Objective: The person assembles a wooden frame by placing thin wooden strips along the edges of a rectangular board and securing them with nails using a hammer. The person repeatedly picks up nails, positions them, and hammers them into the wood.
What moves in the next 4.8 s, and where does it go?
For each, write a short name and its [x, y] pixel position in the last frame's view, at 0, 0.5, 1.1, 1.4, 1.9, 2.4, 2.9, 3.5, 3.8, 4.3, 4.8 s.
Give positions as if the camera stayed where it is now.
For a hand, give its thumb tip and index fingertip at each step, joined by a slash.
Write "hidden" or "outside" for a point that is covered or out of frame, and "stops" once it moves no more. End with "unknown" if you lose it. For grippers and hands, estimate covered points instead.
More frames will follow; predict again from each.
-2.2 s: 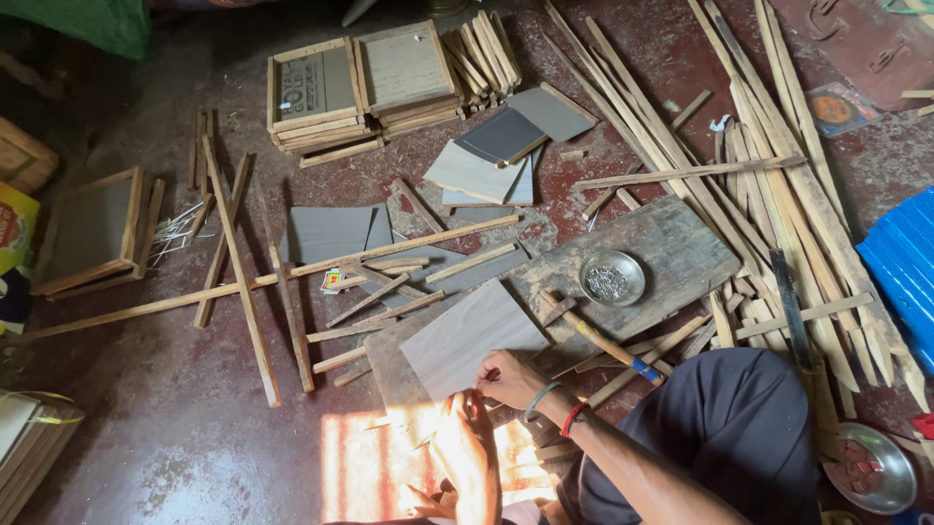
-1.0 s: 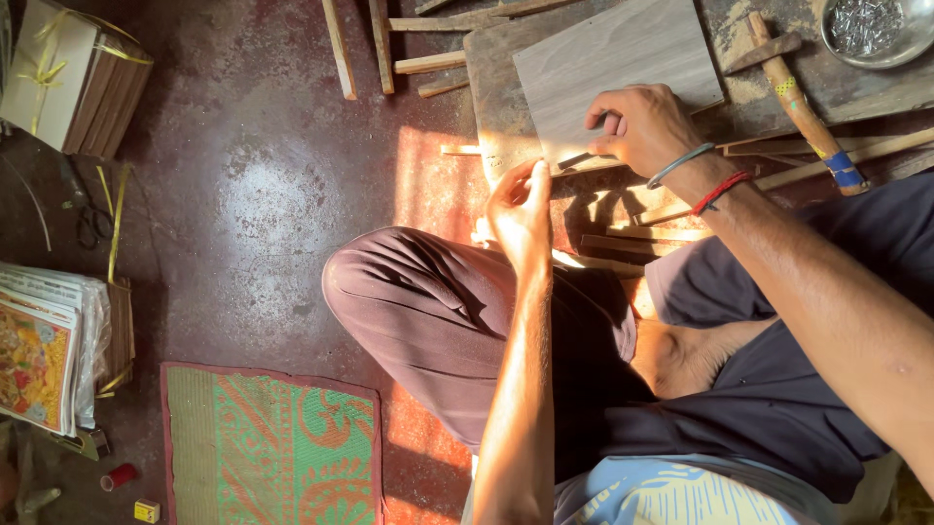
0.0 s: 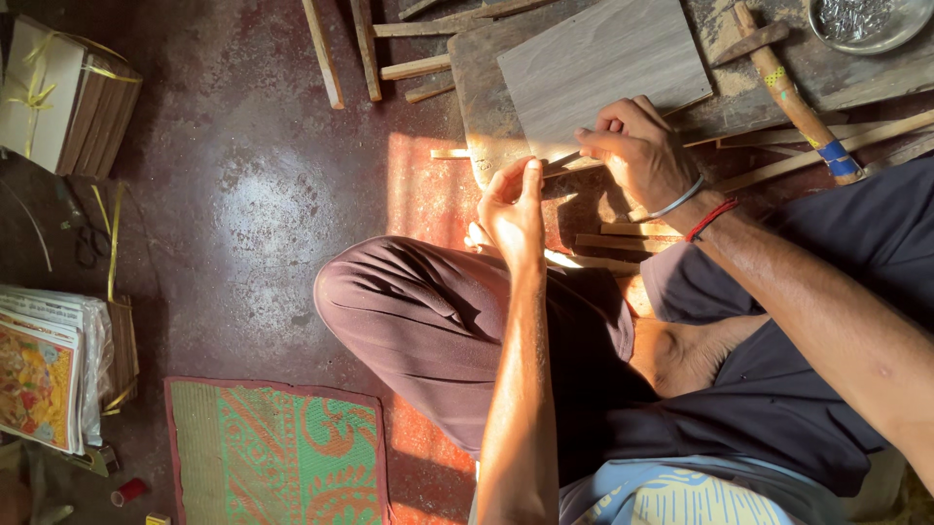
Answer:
thin wooden strip: [578, 163] [578, 157] [614, 135] [618, 139] [634, 128] [627, 137] [611, 144] [607, 148] [617, 146] hidden hidden
left hand: [535, 167]/[529, 161] [548, 156]/[541, 149] [550, 156]/[543, 149] [564, 161]/[558, 151] [603, 140]/[607, 116] [587, 146]/[587, 130] [551, 155]/[542, 150] [552, 156]/[544, 150] [586, 156]/[584, 148] [622, 147]/[615, 135] [617, 148]/[612, 148]
right hand: [592, 149]/[578, 143] [585, 146]/[584, 136] [667, 111]/[666, 96] [668, 112]/[659, 104] [647, 133]/[648, 107] [649, 125]/[648, 117] [638, 133]/[643, 127] stops

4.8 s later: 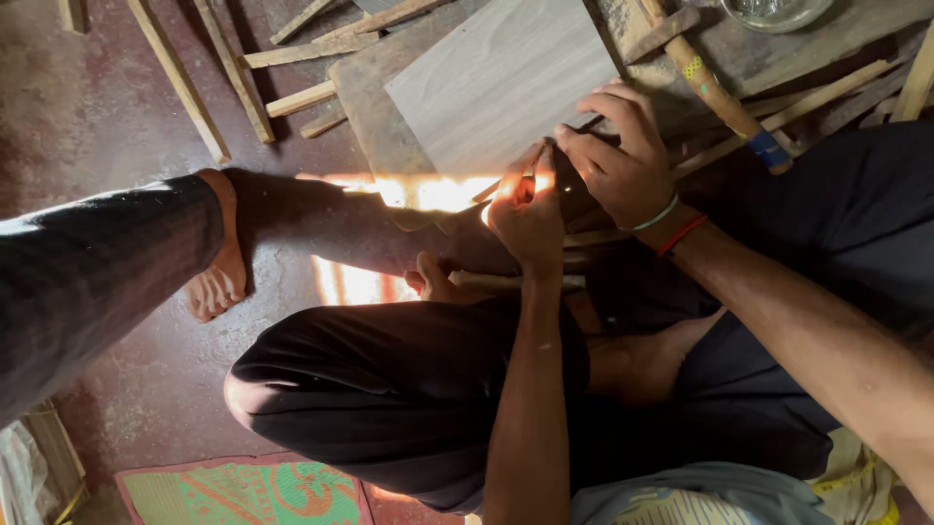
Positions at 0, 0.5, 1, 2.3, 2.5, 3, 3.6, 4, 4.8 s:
grey wood-grain board: [499, 85] [501, 82] [494, 83] [482, 82] [485, 82] [487, 79] [479, 77] [481, 77] [486, 74]
hammer with blue-taped wooden handle: [705, 83] [705, 83] [705, 83] [629, 115] [577, 142] [577, 134] [576, 124] [579, 125] [662, 153]
left hand: [543, 155]/[538, 155] [545, 155]/[536, 143] [542, 156]/[530, 141] [536, 155]/[526, 137] [536, 155]/[526, 139] [538, 156]/[532, 142] [537, 156]/[527, 140] [539, 154]/[526, 135] [522, 156]/[504, 136]
right hand: [562, 136]/[568, 135] [564, 134]/[570, 135] [594, 126]/[597, 94] [633, 113]/[622, 81] [578, 145]/[580, 95] [573, 142]/[574, 85] [572, 137]/[568, 91] [570, 136]/[563, 101] [656, 164]/[663, 121]

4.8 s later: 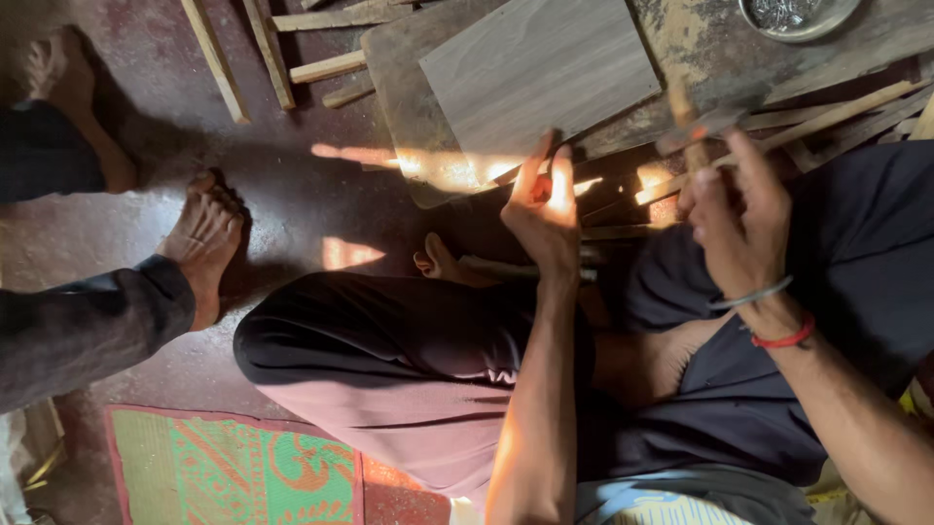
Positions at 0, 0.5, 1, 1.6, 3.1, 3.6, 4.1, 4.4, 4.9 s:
grey wood-grain board: [537, 73] [582, 155] [584, 147] [586, 137] [576, 125] [577, 108] [572, 99] [563, 133] [564, 125]
hammer with blue-taped wooden handle: [700, 163] hidden hidden [728, 145] [706, 151] [706, 143] [709, 157] [663, 199] [632, 200]
left hand: [562, 155]/[546, 135] [521, 191]/[476, 171] [509, 148]/[452, 133] [521, 206]/[499, 150] [593, 202]/[589, 181] [585, 200]/[585, 182] [582, 218]/[577, 182] [583, 219]/[573, 189] [580, 195]/[572, 180]
right hand: [697, 172]/[705, 133] [677, 155]/[700, 143] unknown

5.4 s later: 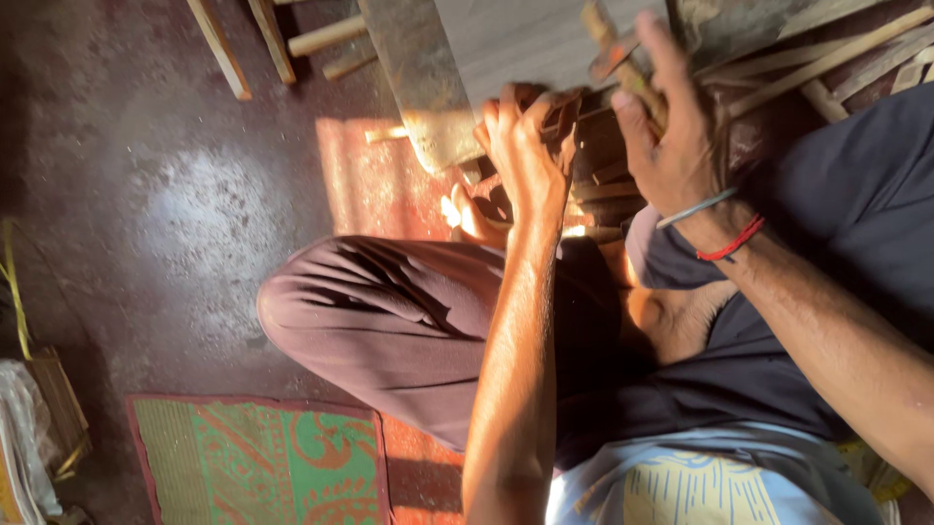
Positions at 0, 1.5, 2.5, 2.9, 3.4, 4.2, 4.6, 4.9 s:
hammer with blue-taped wooden handle: [636, 85] [686, 82] [620, 70] [655, 66] [636, 63] [697, 30] [619, 105] [608, 95]
left hand: [572, 133]/[557, 96] [535, 122]/[539, 103] [535, 159]/[532, 120] [535, 158]/[530, 133] [535, 159]/[536, 123] [537, 158]/[534, 109] [542, 153]/[541, 105] [543, 161]/[538, 111]
right hand: [617, 99]/[644, 27] [670, 101]/[682, 41] [626, 93]/[613, 48] [669, 93]/[677, 28] [637, 101]/[639, 50] [697, 67]/[688, 15] [648, 123]/[639, 79] [636, 121]/[635, 80]

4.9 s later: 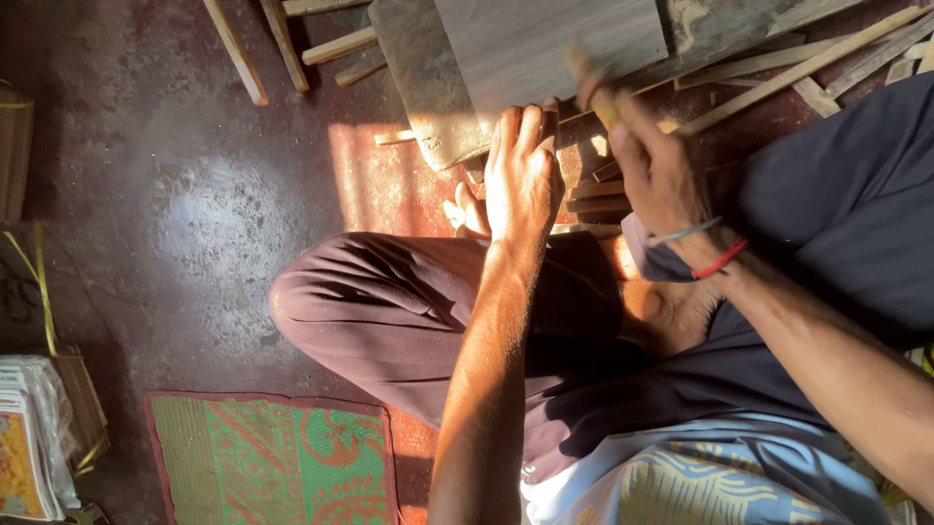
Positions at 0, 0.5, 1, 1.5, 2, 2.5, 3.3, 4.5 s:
grey wood-grain board: [543, 41] [545, 48] [561, 25] [564, 25] [559, 33] [555, 32] [554, 31] [542, 30]
hammer with blue-taped wooden handle: [606, 105] [668, 96] [734, 30] [730, 48] stops
left hand: [543, 168]/[538, 120] [545, 165]/[543, 123] [539, 168]/[545, 128] [539, 176]/[550, 112] [539, 173]/[547, 125] [541, 171]/[545, 113] [538, 166]/[546, 121] [551, 146]/[544, 109]
right hand: [629, 126]/[628, 89] [674, 120]/[673, 105] [735, 47]/[756, 3] outside outside outside outside [586, 94]/[584, 81]

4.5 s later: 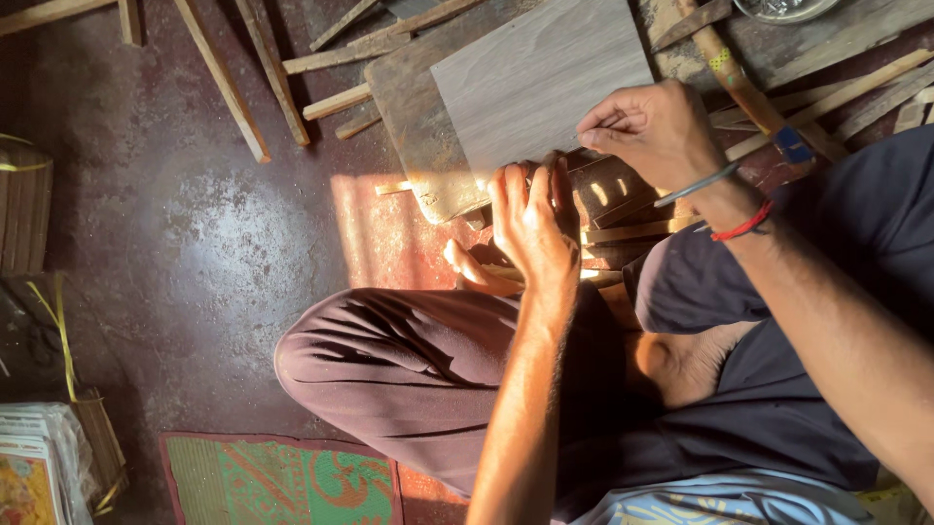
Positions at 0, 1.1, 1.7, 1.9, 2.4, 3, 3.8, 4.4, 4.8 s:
left hand: [552, 190]/[544, 156] [571, 166]/[553, 158] [573, 171]/[558, 156] [571, 169]/[557, 162] [577, 169]/[561, 159] [572, 172]/[563, 161] [573, 165]/[562, 161] stops
right hand: [586, 139]/[584, 126] [587, 156]/[574, 145] [587, 154]/[574, 146] [586, 158]/[572, 151] [578, 159]/[579, 151] [571, 148]/[576, 143] [597, 147]/[579, 137] [604, 132]/[587, 120] [604, 133]/[585, 121]

